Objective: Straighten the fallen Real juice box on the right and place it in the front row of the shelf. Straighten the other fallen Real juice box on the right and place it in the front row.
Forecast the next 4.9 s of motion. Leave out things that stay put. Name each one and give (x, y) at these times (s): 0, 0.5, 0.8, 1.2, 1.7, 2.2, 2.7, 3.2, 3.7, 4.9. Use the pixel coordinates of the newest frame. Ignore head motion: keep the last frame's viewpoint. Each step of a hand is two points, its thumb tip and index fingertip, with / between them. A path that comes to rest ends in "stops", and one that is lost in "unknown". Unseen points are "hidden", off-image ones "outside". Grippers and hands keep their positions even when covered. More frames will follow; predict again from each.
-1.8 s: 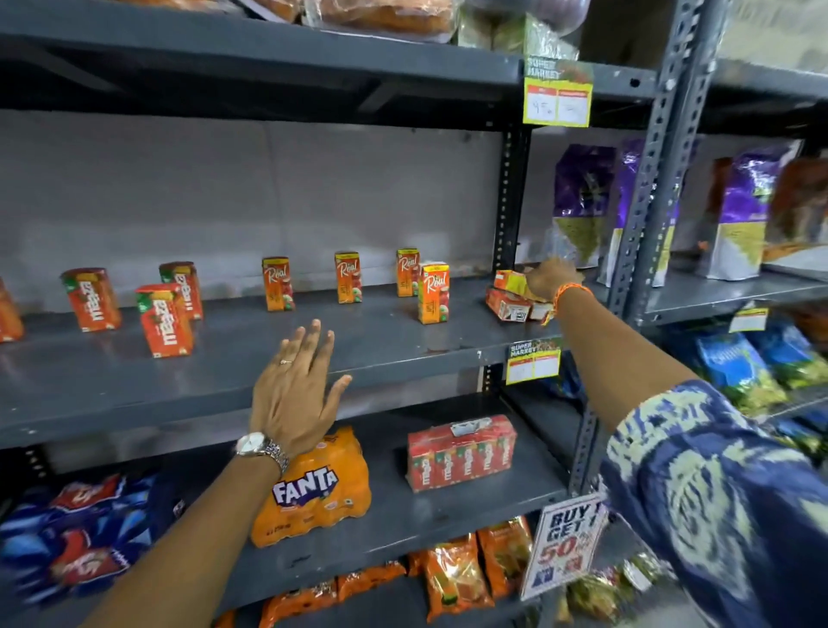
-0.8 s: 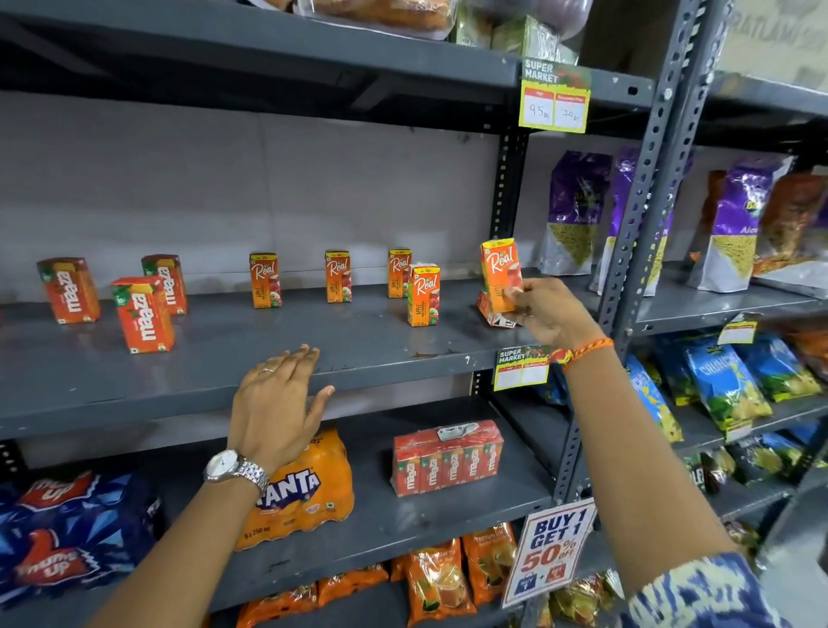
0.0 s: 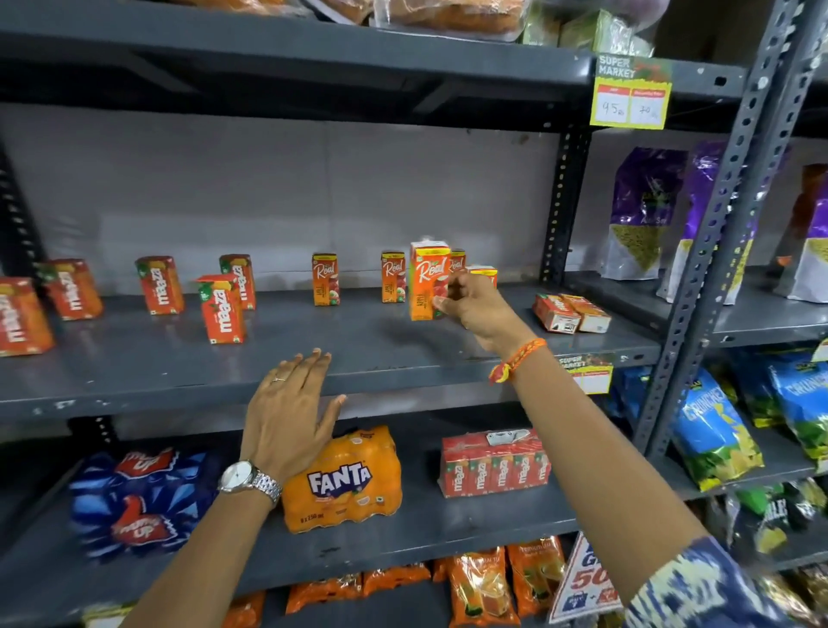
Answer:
orange Real juice box: (430, 281) (410, 302) (404, 301) stops
orange Real juice box: (586, 313) (586, 313) (586, 313) (586, 313) (586, 313) (586, 315) (603, 273) (537, 256) (381, 273) (323, 306)
left hand: (339, 395)/(320, 360) (349, 395)/(329, 358) (346, 397)/(325, 359) (350, 389)/(327, 359) (390, 393)/(377, 358) (389, 394)/(376, 358) (391, 397)/(377, 359) (389, 391)/(378, 358) (268, 399)/(256, 369) (299, 399)/(288, 365)
right hand: (438, 306)/(433, 292) (418, 315)/(416, 309) (414, 315)/(412, 312) (445, 297)/(430, 301) (586, 304)/(614, 312) (586, 311)/(596, 312) (602, 302)/(609, 298) (520, 291)/(518, 281) (378, 308)/(382, 289) (403, 290)/(399, 276)

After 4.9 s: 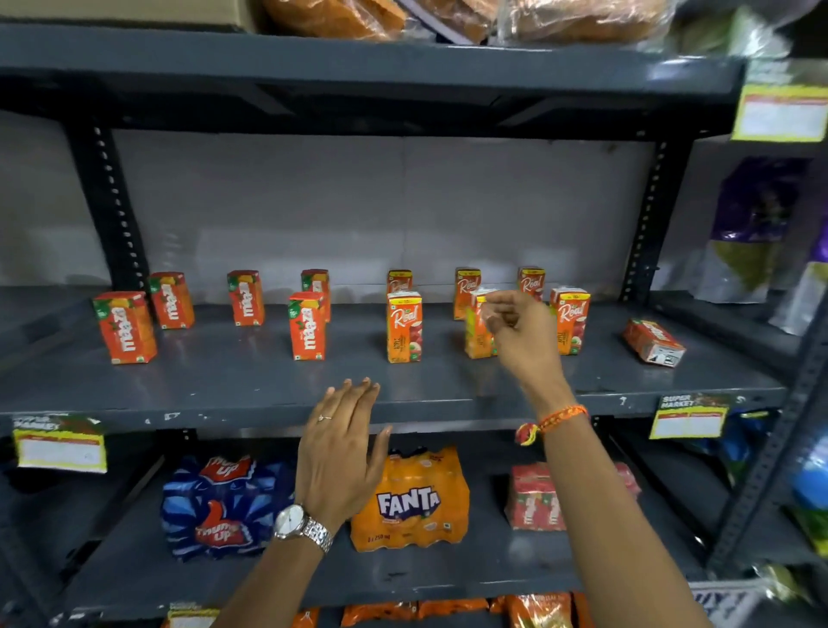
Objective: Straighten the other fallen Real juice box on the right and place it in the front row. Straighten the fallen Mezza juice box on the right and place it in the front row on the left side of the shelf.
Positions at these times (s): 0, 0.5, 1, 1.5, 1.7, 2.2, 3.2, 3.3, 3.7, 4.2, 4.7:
red Maaza juice box: (655, 343) (655, 343) (642, 342) (658, 320) (652, 327) (609, 305) (231, 328) (229, 325) (217, 327) stops
left hand: (385, 426)/(372, 388) (469, 416)/(457, 385) (469, 420)/(456, 386) (472, 420)/(458, 387) (473, 421)/(458, 387) (442, 426)/(433, 388) (165, 428)/(159, 394) (164, 425)/(161, 393) (167, 379)/(165, 375) (215, 350)/(213, 333) (210, 349)/(205, 329)
right hand: (492, 315)/(487, 301) (673, 332)/(700, 348) (648, 337)/(662, 342) (648, 350)/(638, 345) (639, 353)/(634, 341) (599, 333)/(599, 321) (232, 354)/(248, 344) (227, 348)/(248, 341) (215, 355)/(239, 339) (286, 358)/(322, 322) (296, 351)/(316, 330)

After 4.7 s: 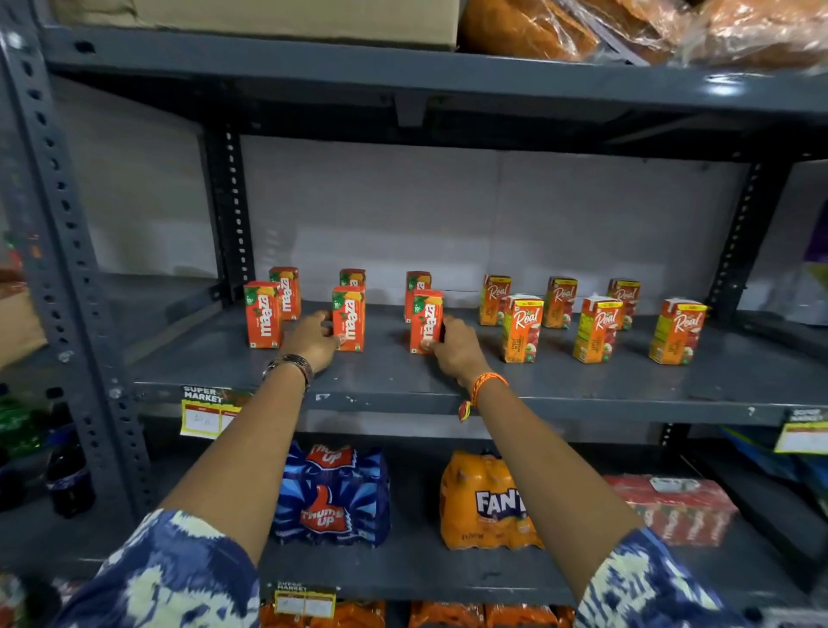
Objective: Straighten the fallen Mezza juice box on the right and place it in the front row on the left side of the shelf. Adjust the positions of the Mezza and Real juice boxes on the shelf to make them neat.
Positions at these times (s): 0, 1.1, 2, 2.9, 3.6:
left hand: (343, 338)/(333, 320) (345, 351)/(337, 334) (521, 346)/(509, 333) stops
right hand: (422, 345)/(435, 327) (436, 347)/(456, 324) (592, 349)/(599, 321) (598, 348)/(602, 328) (603, 346)/(607, 326)

